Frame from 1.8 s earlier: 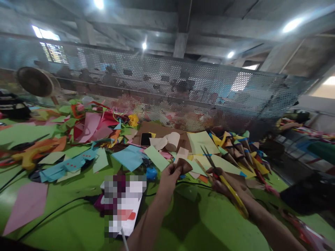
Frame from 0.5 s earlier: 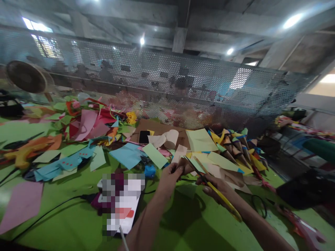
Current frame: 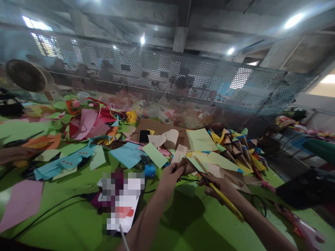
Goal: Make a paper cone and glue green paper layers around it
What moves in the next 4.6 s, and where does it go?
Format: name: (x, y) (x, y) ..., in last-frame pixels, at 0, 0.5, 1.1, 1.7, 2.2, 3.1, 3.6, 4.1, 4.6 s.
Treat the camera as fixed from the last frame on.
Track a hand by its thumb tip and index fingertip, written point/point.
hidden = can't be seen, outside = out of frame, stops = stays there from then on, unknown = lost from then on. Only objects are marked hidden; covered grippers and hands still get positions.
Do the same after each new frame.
yellow-handled scissors: (210, 185) (213, 187) (217, 187) (217, 186) (215, 186) (215, 186) (218, 183) (204, 151) (191, 144)
brown paper cone: (186, 167) (187, 168) (188, 171) (188, 171) (188, 172) (189, 173) (187, 170) (181, 163) (178, 163)
right hand: (202, 189)/(200, 186) (204, 191)/(204, 188) (209, 193)/(210, 191) (210, 192)/(207, 186) (208, 191)/(205, 189) (207, 194)/(206, 190) (211, 188)/(210, 187) (203, 155)/(201, 149) (191, 144)/(192, 141)

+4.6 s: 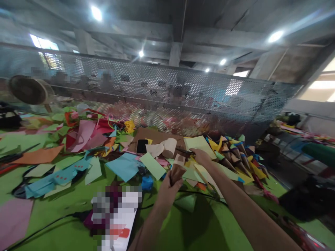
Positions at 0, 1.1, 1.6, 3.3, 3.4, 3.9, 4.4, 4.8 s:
yellow-handled scissors: (189, 153) (196, 156) stops
brown paper cone: (176, 174) (181, 178) (175, 174) (168, 176) (168, 175) (167, 173) hidden hidden
beige tissue roll: (169, 147) (169, 147) (169, 147) (169, 147) (169, 147) (168, 147) (182, 170) (191, 188)
left hand: (184, 178)/(178, 169) (184, 186)/(181, 181) (181, 179)/(178, 173) (174, 171)/(160, 156) (173, 171)/(168, 160) (169, 167)/(170, 180) (179, 169)/(182, 171) (192, 185)/(189, 178)
right hand: (189, 153)/(190, 149) (193, 186)/(190, 180) (195, 207)/(191, 206) (169, 157)/(171, 159) (167, 162)/(167, 167) (167, 155)/(165, 144) (192, 186)/(185, 161) (210, 173)/(204, 169)

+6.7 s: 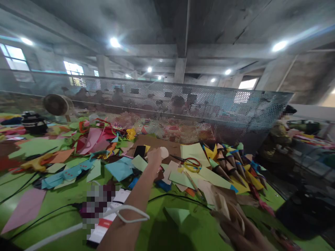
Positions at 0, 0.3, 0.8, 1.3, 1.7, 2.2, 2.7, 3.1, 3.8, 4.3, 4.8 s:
beige tissue roll: (162, 153) (161, 158) (174, 174) (174, 174) (167, 175) (160, 146) (163, 151) stops
beige tissue piece: (225, 208) (221, 201) (223, 191) (232, 168) (189, 152) (166, 144) (179, 158) (189, 185) (206, 196) (201, 187) (187, 197)
beige tissue piece: hidden (193, 220) (198, 226) (181, 222) (162, 201) (162, 192) (166, 196) (164, 194) (172, 171) (176, 167) (174, 167)
light green paper cone: (178, 216) (178, 216) (178, 216) (178, 216) (178, 216) (178, 216) (178, 216) (178, 216) (195, 197) (187, 186) (181, 184)
left hand: (162, 159)/(160, 150) (184, 161)/(181, 152) (201, 215)/(208, 215) (186, 206)/(193, 212) (165, 190)/(167, 188) (166, 193)/(167, 187) (169, 203)/(164, 181) (166, 202)/(162, 181) (171, 182)/(171, 179) (184, 179)/(179, 168) (178, 201)/(179, 204)
right hand: (223, 220)/(218, 204) (215, 188)/(209, 182) (229, 178)/(219, 178) (237, 157)/(221, 161) (176, 177)/(165, 168) (163, 148)/(162, 141) (175, 145)/(169, 151) (184, 170)/(176, 173) (205, 198)/(197, 195) (189, 191)/(189, 177) (183, 207)/(183, 188)

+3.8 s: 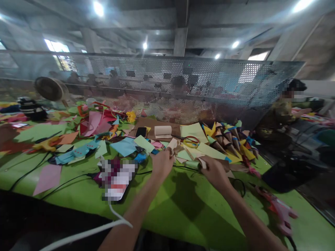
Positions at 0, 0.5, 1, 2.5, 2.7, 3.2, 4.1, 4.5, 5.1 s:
beige tissue piece: (203, 164) (198, 157) (186, 164) (177, 191) stops
light green paper cone: (193, 165) (186, 157) (182, 155) stops
left hand: (171, 155)/(171, 152) (183, 151)/(178, 143) (177, 168)/(178, 170) (163, 197)/(173, 194) (172, 216)/(175, 204) (168, 196)/(169, 194) (166, 194)/(169, 191) (167, 196)/(167, 196) (168, 189)/(168, 185)
right hand: (201, 166)/(195, 163) (188, 161)/(187, 150) (182, 171)/(182, 158) (196, 196)/(185, 195) (192, 201)/(186, 202) (190, 195)/(189, 193) (188, 193)/(186, 193) (186, 194)/(186, 197) (187, 189)/(184, 187)

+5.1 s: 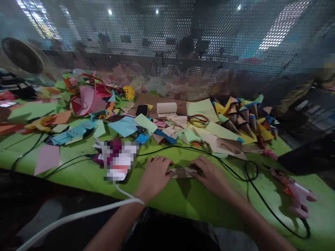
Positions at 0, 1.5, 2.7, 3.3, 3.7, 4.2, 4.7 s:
brown paper cone: (158, 139) hidden (181, 147) (183, 155) stops
beige tissue piece: (182, 172) (204, 142) (211, 149) (200, 157) (194, 160) (198, 160) (196, 155)
left hand: (173, 171)/(173, 167) (155, 141)/(162, 134) (186, 156)/(188, 146) (190, 162)/(187, 155) (185, 165)/(190, 156) (191, 165)/(191, 156) (192, 162)/(190, 154)
right hand: (193, 170)/(191, 169) (194, 142)/(194, 141) (202, 147)/(201, 145) (193, 155)/(187, 156) (189, 157)/(187, 162) (194, 156)/(188, 155) (192, 152)/(184, 152)

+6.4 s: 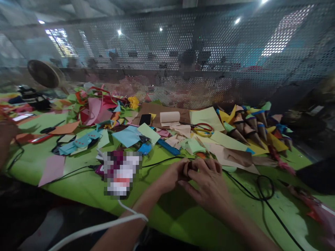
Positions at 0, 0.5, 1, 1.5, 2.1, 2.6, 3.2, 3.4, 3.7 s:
brown paper cone: (188, 169) (186, 165) (190, 169) (188, 165) (183, 157) (177, 154) (167, 148) (168, 149) (163, 148)
beige tissue piece: (182, 130) (182, 130) (182, 130) (182, 130) (182, 130) (182, 130) (182, 142) (182, 155) (183, 153)
left hand: (193, 180)/(192, 172) (195, 177)/(192, 161) (194, 178)/(195, 164) (194, 177)/(193, 163) (194, 165)/(189, 159) (192, 165)/(186, 154) (177, 148)/(178, 144) (178, 150)/(178, 150) (178, 155)/(174, 149)
right hand: (182, 180)/(187, 179) (191, 173)/(187, 166) (186, 175)/(186, 175) (188, 174)/(186, 172) (198, 145)/(195, 137) (184, 133)/(182, 132) (196, 154)/(193, 155) (193, 163)/(188, 168) (192, 162)/(189, 162)

